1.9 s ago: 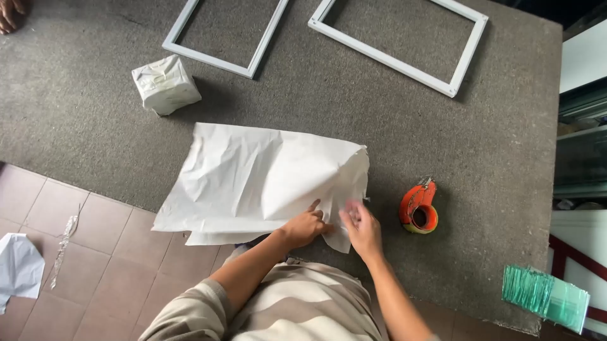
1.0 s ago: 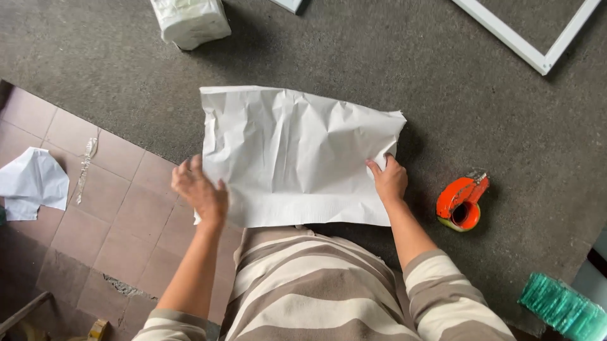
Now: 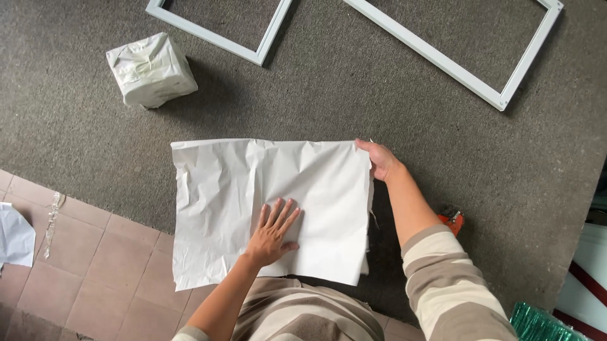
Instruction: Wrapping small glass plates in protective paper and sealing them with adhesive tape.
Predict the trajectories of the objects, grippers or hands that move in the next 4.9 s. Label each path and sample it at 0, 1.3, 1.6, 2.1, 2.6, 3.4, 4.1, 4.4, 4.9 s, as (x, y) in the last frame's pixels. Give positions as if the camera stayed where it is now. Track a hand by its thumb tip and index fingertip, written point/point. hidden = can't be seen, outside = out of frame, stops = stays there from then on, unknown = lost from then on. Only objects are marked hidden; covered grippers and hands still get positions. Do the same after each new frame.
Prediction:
white wrapping paper sheet: (271, 210) (270, 206) (279, 200) stops
orange tape dispenser: (453, 221) (453, 221) (453, 221) (453, 221) (444, 231) (356, 159) (375, 147) stops
left hand: (299, 248)/(300, 209) (298, 240)/(302, 206) (327, 189)/(335, 164) (223, 167)/(213, 150) (349, 271)/(370, 235) (364, 256)/(370, 219) (347, 278)/(366, 245) (325, 287)/(348, 265) (316, 275)/(339, 256)
right hand: (353, 143)/(349, 148) (341, 164)/(357, 140) (341, 164)/(357, 142) (339, 166)/(354, 144) (418, 242)/(467, 233) (349, 188)/(378, 156) (369, 176)/(411, 156) (409, 316)/(452, 313) outside

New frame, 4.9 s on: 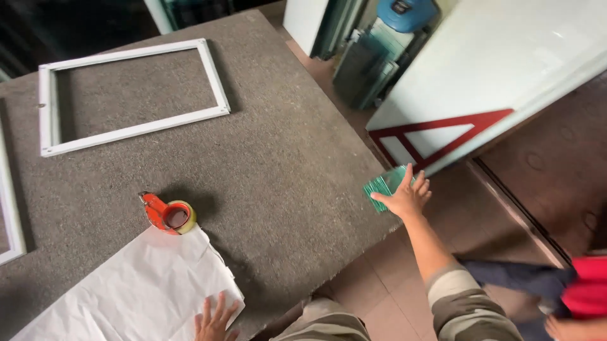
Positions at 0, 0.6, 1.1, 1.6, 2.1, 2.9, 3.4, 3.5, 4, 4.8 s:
stack of small glass plates: (392, 183) (393, 183) (383, 178) (189, 286) (137, 321) (149, 311) (149, 311) (149, 311) (149, 311) hidden
stack of small glass plates: hidden hidden hidden (342, 210) (362, 196) (385, 179) (385, 180) (384, 179) (348, 189) (130, 324)
left hand: (237, 333)/(238, 299) (258, 307)/(243, 301) (261, 307)/(233, 285) (251, 328)/(248, 296) (239, 327)/(239, 299) (248, 328)/(251, 305) (248, 326)/(251, 305) (248, 327)/(250, 308) (253, 321)/(251, 301) (245, 328)/(247, 304)
right hand: (372, 194)/(412, 165) (388, 192)/(402, 159) (374, 189)/(387, 149) (198, 311)/(162, 272) outside/(106, 318) (375, 194)/(397, 160) (377, 189)/(394, 158) (377, 187)/(395, 156) (341, 201)/(350, 161) (149, 340)/(97, 319)

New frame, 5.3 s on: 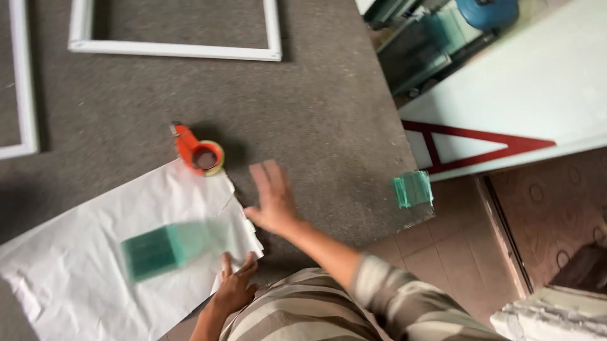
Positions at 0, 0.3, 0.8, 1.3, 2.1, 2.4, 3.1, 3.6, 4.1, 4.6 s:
stack of small glass plates: (413, 189) (413, 189) (414, 189) (412, 189) (338, 179) (203, 225) (152, 251) stops
left hand: (256, 286)/(258, 262) (257, 285)/(261, 265) (258, 278)/(261, 271) (260, 278)/(261, 268) (263, 276)/(262, 262) (265, 278)/(261, 260) (256, 280)/(260, 264) (256, 276)/(260, 269) stops
right hand: (246, 211)/(253, 168) (395, 184)/(435, 162) (406, 194)/(431, 166) (405, 194)/(427, 168) (331, 195)/(342, 152) (202, 253)/(178, 200) (271, 195)/(284, 164) (372, 183)/(400, 162) (391, 186)/(418, 161) (384, 184)/(402, 166)

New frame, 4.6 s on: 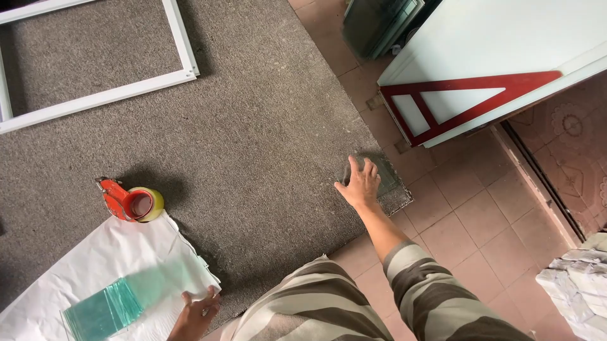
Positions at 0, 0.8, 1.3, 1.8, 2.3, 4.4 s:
stack of small glass plates: (370, 177) (372, 176) (356, 177) (129, 296) (71, 333) (111, 299)
left hand: (217, 306)/(222, 300) (217, 305)/(222, 301) (221, 303)/(225, 299) (228, 306)/(223, 292) outside (21, 301)/(60, 287)
right hand: (335, 184)/(350, 159) (354, 186)/(379, 155) (340, 188)/(363, 161) (133, 331)/(101, 276) outside/(23, 329) unknown

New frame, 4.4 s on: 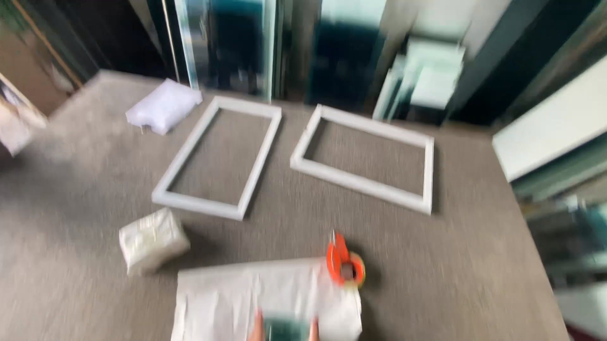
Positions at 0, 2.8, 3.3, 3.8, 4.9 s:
stack of small glass plates: (285, 331) hidden (272, 327) stops

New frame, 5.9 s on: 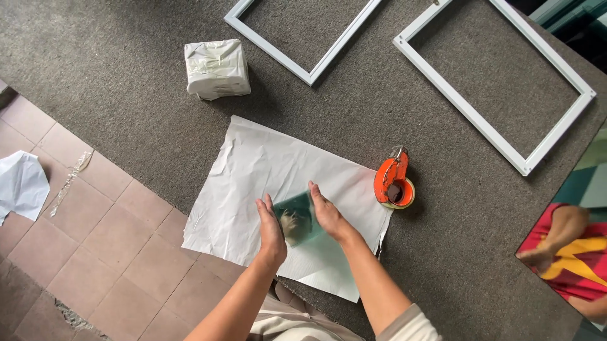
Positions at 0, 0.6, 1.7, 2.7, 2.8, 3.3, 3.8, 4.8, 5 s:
white wrapping paper sheet: (285, 207) (285, 207) (285, 207) (285, 207) (285, 207) (285, 207) (286, 198) (274, 200) (271, 204)
orange tape dispenser: (394, 182) (394, 182) (394, 181) (414, 180) stops
left hand: (255, 201)/(265, 195) (314, 167)/(312, 176) (254, 190)/(269, 191) (266, 221)/(286, 224) (266, 221)/(285, 224) (268, 222)/(281, 227) (300, 205)/(304, 187) (336, 303)/(342, 299) (317, 217)/(323, 210)
right hand: (317, 181)/(308, 184) (349, 229)/(322, 231) (357, 207)/(392, 189) (331, 197)/(312, 196) (330, 194)/(311, 194) (347, 200)/(332, 197) (371, 208)/(389, 212) (356, 242)/(355, 247) (352, 253)/(348, 252)

